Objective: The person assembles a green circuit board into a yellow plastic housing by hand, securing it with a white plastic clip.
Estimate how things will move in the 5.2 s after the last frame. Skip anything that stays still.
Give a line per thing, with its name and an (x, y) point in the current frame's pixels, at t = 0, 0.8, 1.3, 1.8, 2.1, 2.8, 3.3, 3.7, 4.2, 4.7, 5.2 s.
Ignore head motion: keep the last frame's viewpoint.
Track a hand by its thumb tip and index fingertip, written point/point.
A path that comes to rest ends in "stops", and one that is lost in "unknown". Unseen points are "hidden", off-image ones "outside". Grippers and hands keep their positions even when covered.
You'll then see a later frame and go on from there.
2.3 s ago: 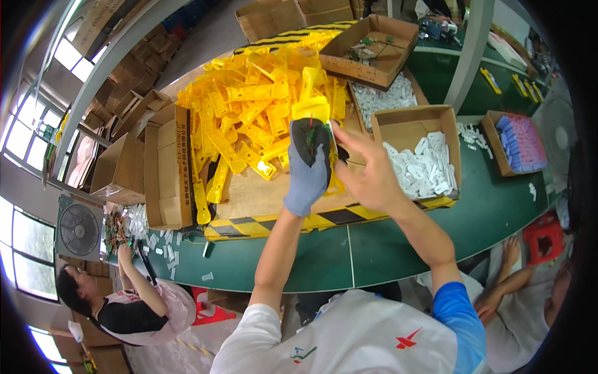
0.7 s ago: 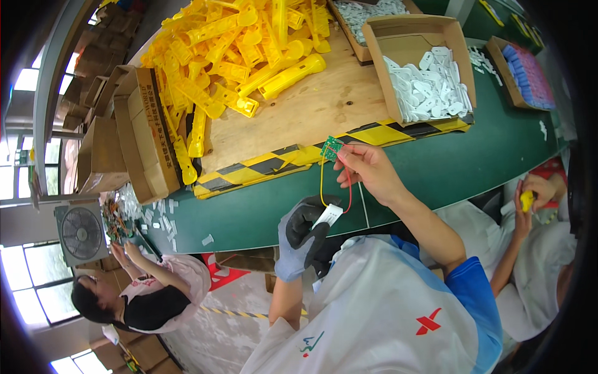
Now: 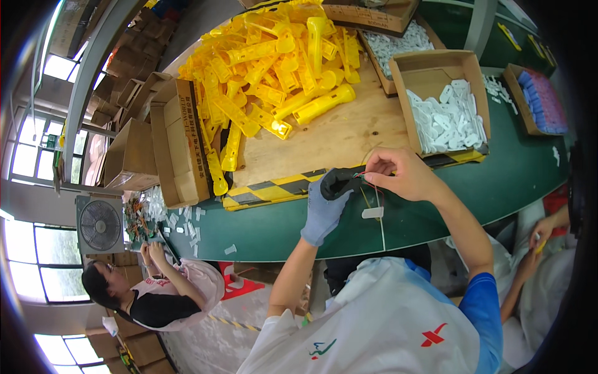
green circuit board with wires: (358, 175) (365, 158) (368, 165) (375, 151) (375, 152) (356, 146) (358, 144) (360, 143) (352, 144) (350, 146) (345, 145)
yellow plastic housing: (299, 100) (302, 91) (320, 113) (371, 148) (358, 151) (352, 152) (358, 154) (358, 155) (355, 155) (352, 158) (347, 155)
left hand: (352, 191)/(351, 177) (299, 75)/(287, 81) (322, 132)/(307, 119) (366, 151)/(370, 140) (370, 167)/(350, 131) (342, 144)/(354, 137) (349, 146)/(357, 135) (350, 145)/(359, 135) (352, 151)/(350, 139) (354, 147)/(347, 141) (343, 144)/(340, 135)
right hand: (370, 178)/(374, 177) (373, 162)/(370, 156) (377, 170)/(374, 163) (382, 153)/(378, 148) (387, 156)/(384, 148) (368, 148)/(366, 143) (371, 146)/(370, 142) (373, 144)/(373, 140) (365, 144)/(367, 143) (363, 148)/(365, 149) (369, 153)/(372, 156)

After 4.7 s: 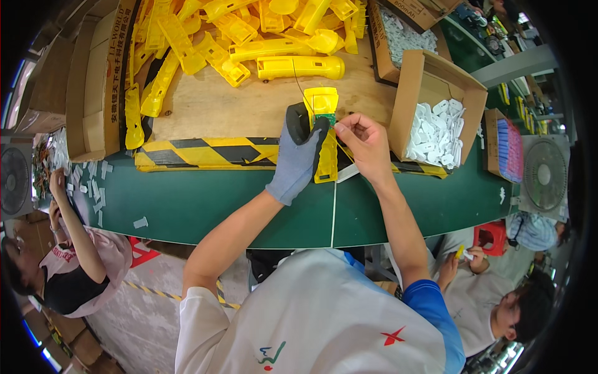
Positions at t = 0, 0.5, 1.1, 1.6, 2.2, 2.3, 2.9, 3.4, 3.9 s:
green circuit board with wires: (325, 121) (317, 116) (305, 114) (306, 113) (306, 110) (306, 109) (316, 108) (306, 113) (301, 112)
yellow plastic housing: (324, 136) (318, 129) (310, 127) (324, 179) (305, 112) (305, 111) (315, 113) (303, 124) (302, 125)
white plastic clip: hidden hidden hidden (425, 151) (321, 112) (322, 111) (330, 107) (318, 113) (314, 113)
left hand: (327, 122)/(317, 111) (314, 115)/(310, 101) (315, 115)/(308, 100) (335, 172)/(336, 141) (310, 117)/(301, 90) (310, 116)/(302, 90) (321, 111)/(308, 87) (309, 113)/(308, 100) (305, 112)/(300, 98)
right hand: (337, 126)/(337, 129) (346, 136)/(344, 139) (444, 128)/(447, 125) (424, 149)/(429, 146) (323, 125)/(324, 116) (323, 125)/(324, 116) (328, 123)/(328, 114) (315, 129)/(320, 103) (314, 128)/(314, 106)

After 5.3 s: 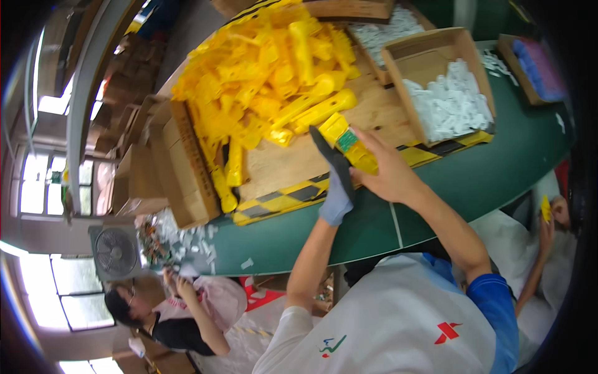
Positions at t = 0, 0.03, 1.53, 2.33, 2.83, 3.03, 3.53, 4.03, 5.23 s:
green circuit board with wires: (347, 141) (356, 143) (511, 126) stops
yellow plastic housing: (350, 145) (361, 146) (514, 150) stops
green circuit board with wires: hidden hidden hidden hidden hidden hidden (202, 235) (202, 235) (222, 222)
left hand: (343, 155)/(335, 137) (351, 158)/(346, 138) (399, 205)/(406, 188) (391, 216)/(394, 187) (374, 203)/(377, 179) (380, 205)/(371, 181) (359, 197)/(324, 167) (288, 215)/(271, 206) (219, 230)/(215, 220)
right hand: (352, 170)/(354, 130) (358, 174)/(362, 131) (422, 158)/(427, 165) (399, 187)/(396, 175) (409, 167)/(410, 171) (385, 197)/(392, 202) (403, 184)/(394, 197) (322, 266)/(328, 262) (320, 238)/(317, 226)

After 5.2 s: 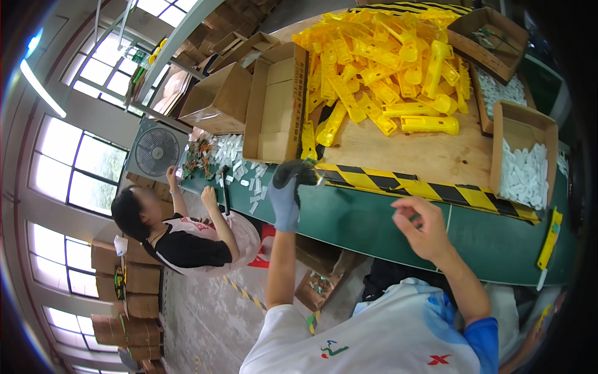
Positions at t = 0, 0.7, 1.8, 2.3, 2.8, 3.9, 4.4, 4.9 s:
green circuit board with wires: (307, 166) (435, 148) (418, 146) (415, 147) (416, 147) (444, 168) (435, 179) (440, 181)
yellow plastic housing: (430, 124) (430, 124) (430, 124) (430, 124) (430, 124) (430, 124) (437, 124) (439, 176)
left hand: (299, 172)/(300, 162) (397, 138)/(415, 133) (416, 155)/(419, 143) (405, 153)/(406, 144) (410, 151)/(410, 147) (430, 167)/(436, 160) (437, 136)/(441, 115) (437, 160)/(442, 158)
right hand: (393, 222)/(396, 212) (395, 215)/(404, 217) (450, 189)/(456, 184) (449, 186)/(456, 184) (419, 208)/(422, 198) (453, 176)/(451, 170) (444, 184)/(444, 179) (447, 182)/(448, 179)

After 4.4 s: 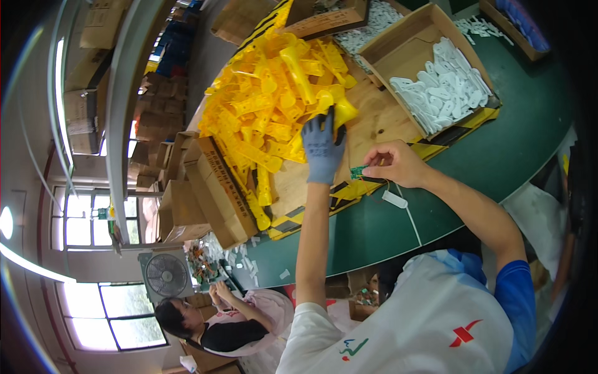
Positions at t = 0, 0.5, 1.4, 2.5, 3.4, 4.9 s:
green circuit board with wires: (359, 173) (368, 168) (374, 150) (371, 151) (368, 153) (355, 155)
yellow plastic housing: (332, 122) (366, 165) (368, 160) (369, 162) (364, 164) (360, 166)
left hand: (341, 131)/(328, 111) (352, 154)/(358, 145) (356, 158)/(365, 148) (362, 161)/(362, 153) (354, 160)/(356, 150) (355, 155)/(359, 150)
right hand: (367, 173)/(365, 168) (371, 167)/(372, 163) (373, 151)/(374, 146) (368, 151)/(373, 149) (372, 154)/(374, 158) (423, 72)/(423, 66)

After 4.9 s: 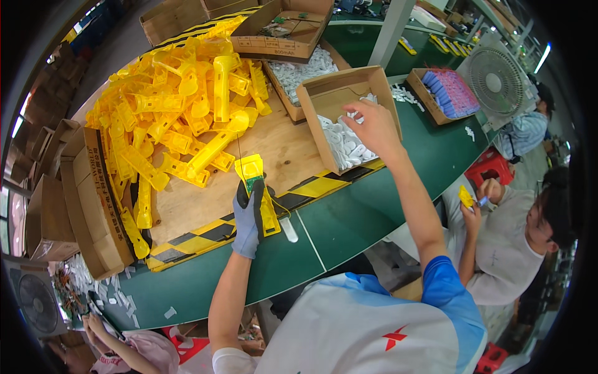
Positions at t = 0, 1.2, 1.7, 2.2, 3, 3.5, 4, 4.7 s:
yellow plastic housing: (259, 194) (244, 189) (246, 188) (255, 188) (255, 189) stops
left hand: (258, 181)/(260, 178) (238, 185)/(237, 169) (247, 186)/(243, 170) (249, 183)/(250, 168) (255, 183)/(236, 168) (252, 182)/(250, 167) (254, 184)/(241, 166) (255, 191)/(246, 176)
right hand: (347, 118)/(348, 113) (263, 185)/(264, 183) (267, 183)/(263, 181) (269, 180)/(265, 180) (269, 180)/(266, 180) (270, 188)/(265, 167) (270, 192)/(263, 167) (269, 194)/(261, 172)

